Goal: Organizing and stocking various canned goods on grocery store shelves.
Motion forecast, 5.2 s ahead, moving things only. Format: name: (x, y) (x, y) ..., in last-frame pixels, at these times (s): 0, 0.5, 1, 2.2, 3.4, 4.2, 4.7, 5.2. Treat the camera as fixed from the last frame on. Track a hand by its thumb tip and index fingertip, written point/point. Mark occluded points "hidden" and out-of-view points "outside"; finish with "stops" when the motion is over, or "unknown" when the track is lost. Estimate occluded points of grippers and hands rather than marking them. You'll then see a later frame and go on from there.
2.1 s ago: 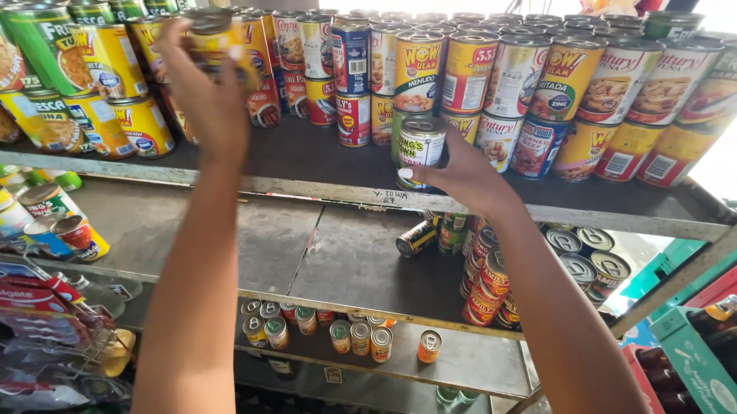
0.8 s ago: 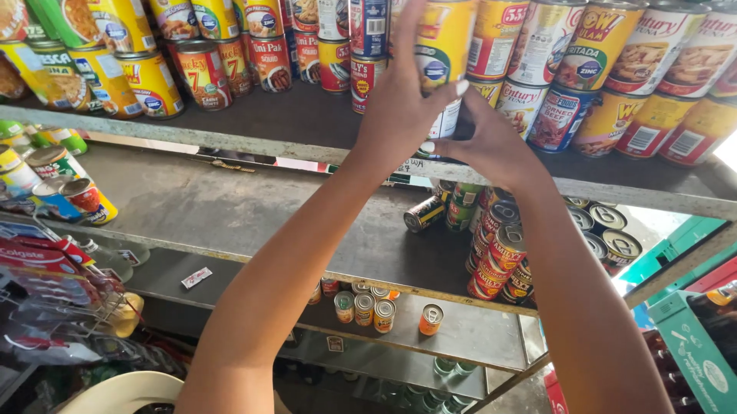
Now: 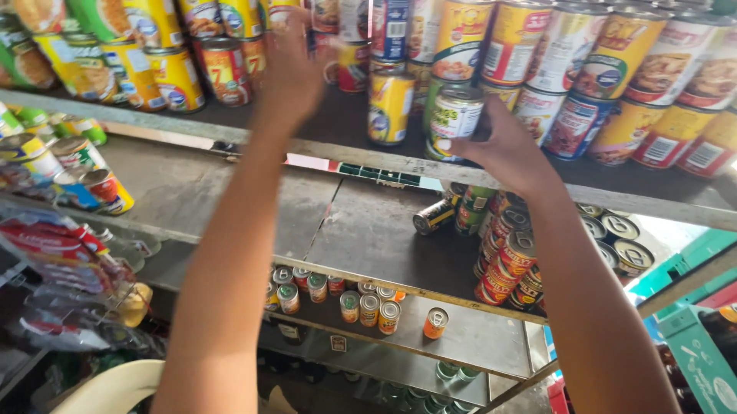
white and green Young's Town can: (454, 123) (441, 127) (451, 120) (402, 41) (461, 118) (459, 128) (469, 123) (475, 125)
yellow Wow Ulam can: (390, 107) (390, 107) (390, 107) (378, 119) (388, 112) stops
red Lucky 7 can: (226, 71) (235, 62) (357, 107) (344, 99) hidden (317, 17) (483, 43) (482, 53)
left hand: (333, 55)/(310, 29) (247, 67)/(208, 28) (366, 92)/(359, 59) (397, 115)/(372, 53) (407, 121)/(392, 80) (375, 24)/outside (501, 69)/outside (488, 89)/(455, 14)
right hand: (449, 147)/(461, 95) (438, 149)/(457, 100) (447, 144)/(458, 94) (393, 68)/(426, 26) (450, 155)/(474, 94) (449, 149)/(471, 111) (455, 154)/(479, 131) (456, 156)/(476, 120)

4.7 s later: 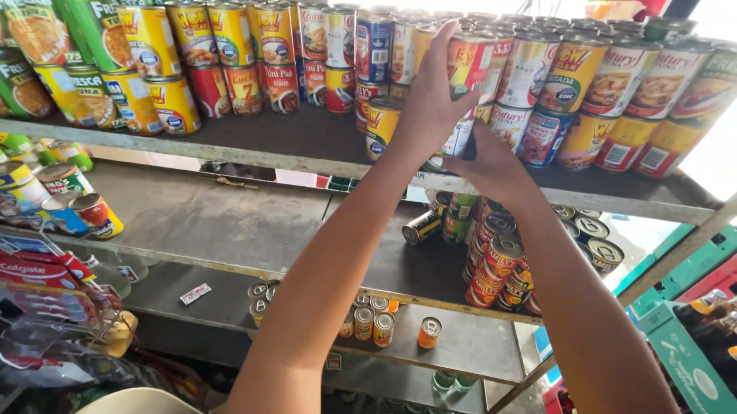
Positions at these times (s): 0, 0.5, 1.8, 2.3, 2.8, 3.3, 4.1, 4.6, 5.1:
white and green Young's Town can: (456, 136) (462, 137) (486, 76) (477, 72) (473, 49) (402, 66) (427, 105) (412, 131) (425, 136)
yellow Wow Ulam can: (385, 128) (385, 128) (385, 128) (385, 128) (391, 126) (394, 125) (339, 56) (388, 56) (409, 50)
red Lucky 7 can: (469, 64) (466, 72) (460, 143) (459, 140) (455, 149) stops
left hand: (483, 87)/(452, 18) (472, 105)/(440, 40) (463, 156)/(437, 108) (459, 150)/(437, 97) (405, 146)/(368, 92) (409, 152)/(379, 117) (360, 70)/(340, 53) (407, 67)/(380, 41) (438, 81)/(395, 35)
right hand: (445, 164)/(465, 143) (447, 165)/(462, 134) (473, 96)/(491, 64) (463, 96)/(490, 65) (454, 78)/(488, 43) (386, 83)/(418, 66) (417, 123)/(436, 82) (401, 157)/(418, 111) (413, 158)/(430, 120)

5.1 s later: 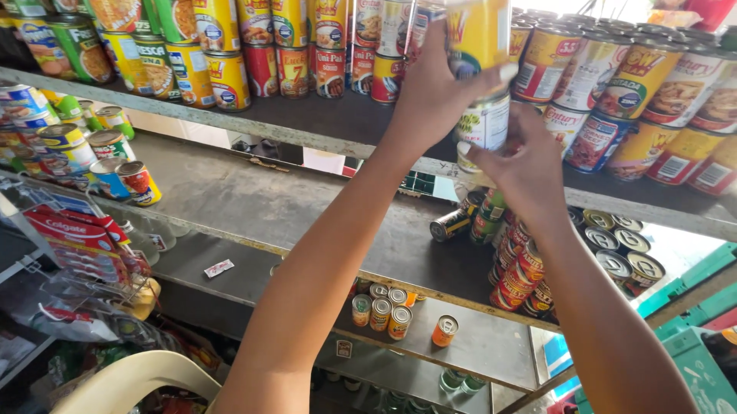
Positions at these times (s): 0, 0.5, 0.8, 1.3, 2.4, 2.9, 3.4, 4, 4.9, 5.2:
white and green Young's Town can: (483, 130) (584, 133) (559, 146) (566, 147) (566, 145) (567, 145) (569, 144) (564, 149) (566, 153) (569, 148)
yellow Wow Ulam can: (479, 40) (547, 56) (548, 65) (546, 69) (460, 50) (459, 46) (464, 48) (458, 51) stops
red Lucky 7 can: (506, 146) (506, 146) (506, 146) (506, 146) (447, 120) (446, 111) (456, 105) (444, 111) stops
yellow and orange Wow Ulam can: (218, 23) (218, 23) (218, 23) (218, 23) (218, 23) (218, 23) (218, 23) (218, 23) (234, 22) (341, 31)
yellow and orange Wow Ulam can: (229, 80) (229, 80) (229, 80) (229, 80) (229, 80) (229, 80) (229, 80) (229, 80) (251, 85) (340, 98)
left hand: (506, 74)/(464, 25) (559, 89)/(525, 41) (555, 101)/(525, 49) (550, 99)/(516, 52) (463, 108)/(434, 83) (449, 120)/(431, 77) (469, 125)/(437, 75) (229, 53)/(186, 34) (258, 57)/(213, 52) (351, 70)/(315, 58)
right hand: (467, 152)/(489, 114) (567, 144)/(603, 120) (542, 160)/(591, 130) (544, 165)/(602, 139) (545, 164)/(604, 135) (546, 163)/(606, 133) (545, 164)/(608, 134) (544, 176)/(593, 156) (550, 173)/(569, 171) (551, 165)/(580, 154)

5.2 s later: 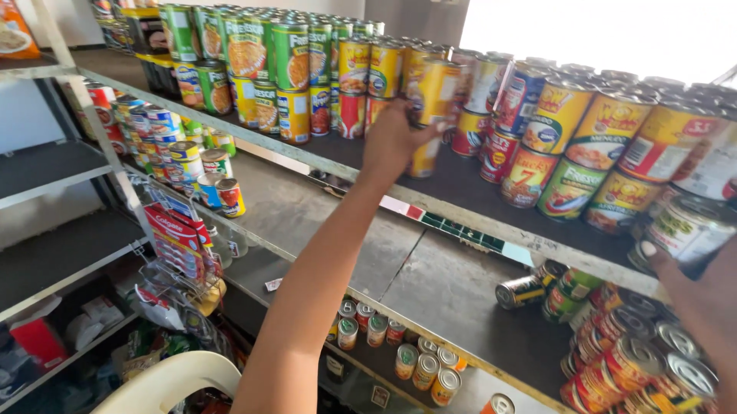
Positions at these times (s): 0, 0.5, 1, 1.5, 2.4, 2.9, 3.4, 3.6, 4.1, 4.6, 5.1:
white and green Young's Town can: (682, 236) (599, 218) (584, 209) (585, 210) (717, 183) (620, 145) (623, 146) (631, 146) (666, 155) (649, 166) (636, 180)
yellow and orange Wow Ulam can: (435, 92) (522, 119) (537, 114) (638, 150) (602, 209) (596, 217) (594, 219) (616, 231) stops
yellow and orange Wow Ulam can: (424, 152) (498, 181) (497, 180) (497, 180) (497, 180) (497, 180) (497, 180) (496, 178) (495, 174) (613, 95) (731, 93)
left hand: (439, 127)/(406, 113) (512, 158)/(486, 147) (543, 128)/(511, 99) (633, 163)/(600, 124) (587, 223)/(562, 182) (584, 232)/(558, 193) (583, 231)/(562, 194) (546, 193)/(534, 157) (506, 199)/(475, 167) (620, 130)/(595, 72) (726, 135)/(713, 58)
right hand: (654, 251)/(696, 244) (585, 239)/(620, 197) (569, 231)/(601, 198) (568, 236)/(600, 200) (688, 192)/outside (600, 166)/(632, 137) (598, 174)/(651, 149) (602, 176)/(650, 149) (635, 177)/(680, 157) (612, 196)/(677, 153) (608, 200)/(677, 150)

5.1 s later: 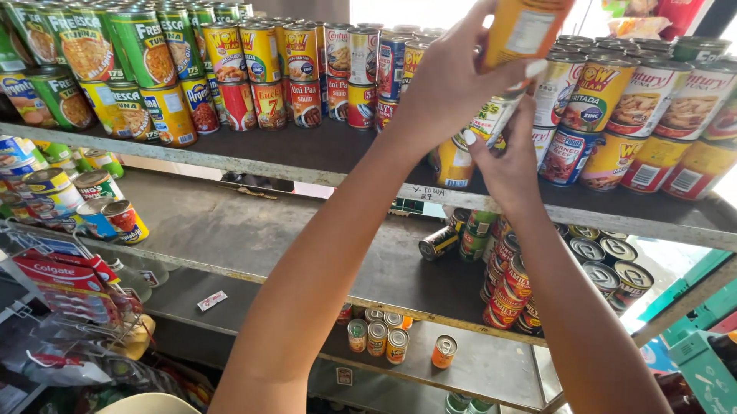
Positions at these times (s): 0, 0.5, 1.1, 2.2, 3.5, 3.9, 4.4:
white and green Young's Town can: (489, 118) (500, 115) (543, 40) (521, 128) (497, 157) stops
yellow and orange Wow Ulam can: (455, 163) (455, 163) (455, 163) (455, 163) (443, 156) (444, 157) (434, 151)
yellow and orange Wow Ulam can: (526, 28) (531, 32) (456, 134) (477, 79) (457, 92) (456, 91) (441, 87)
left hand: (530, 65)/outside (539, 63)/(515, 16) (455, 170)/(440, 105) (490, 105)/(460, 76) (450, 150)/(447, 123) (463, 154)/(420, 92) (442, 155)/(411, 96)
right hand: (474, 140)/(513, 86) (478, 134)/(510, 89) (530, 72)/(586, 27) (509, 145)/(545, 111) (485, 180)/(519, 153) stops

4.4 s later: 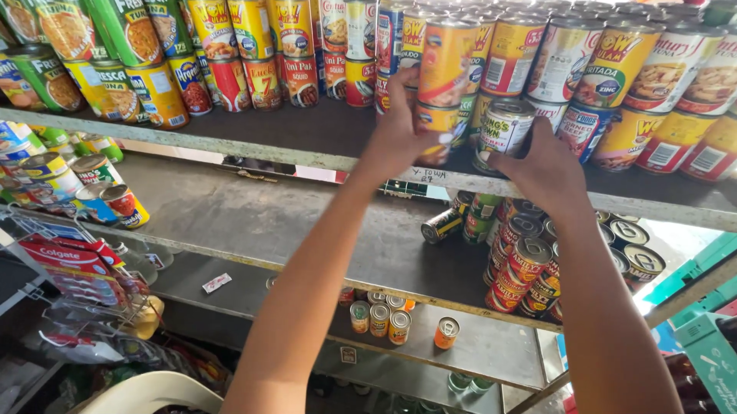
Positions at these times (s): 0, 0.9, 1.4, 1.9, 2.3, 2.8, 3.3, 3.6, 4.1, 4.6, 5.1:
yellow and orange Wow Ulam can: (435, 132) (426, 129) (422, 127) (413, 132) (372, 117) (348, 96) (360, 94) (362, 91) (359, 91) (359, 87) (353, 85)
yellow and orange Wow Ulam can: (446, 61) (434, 59) (431, 59) (422, 64) (374, 54) (346, 37) (360, 40) (361, 37) stops
left hand: (447, 135)/(414, 71) (445, 130)/(407, 92) (432, 125)/(401, 93) (426, 135)/(399, 96) (382, 126)/(357, 87) (359, 104)/(328, 69) (362, 100)/(342, 67) (367, 101)/(340, 62) (357, 101)/(341, 59) (358, 95)/(340, 64) (356, 90)/(335, 62)
right hand: (490, 161)/(529, 135) (489, 161)/(532, 133) (491, 160)/(533, 127) (489, 161)/(533, 132) (493, 160)/(530, 137) (491, 158)/(527, 133) (486, 157)/(526, 134) (484, 157)/(527, 127) (475, 156)/(514, 132) (479, 158)/(520, 133) (495, 157)/(522, 132)

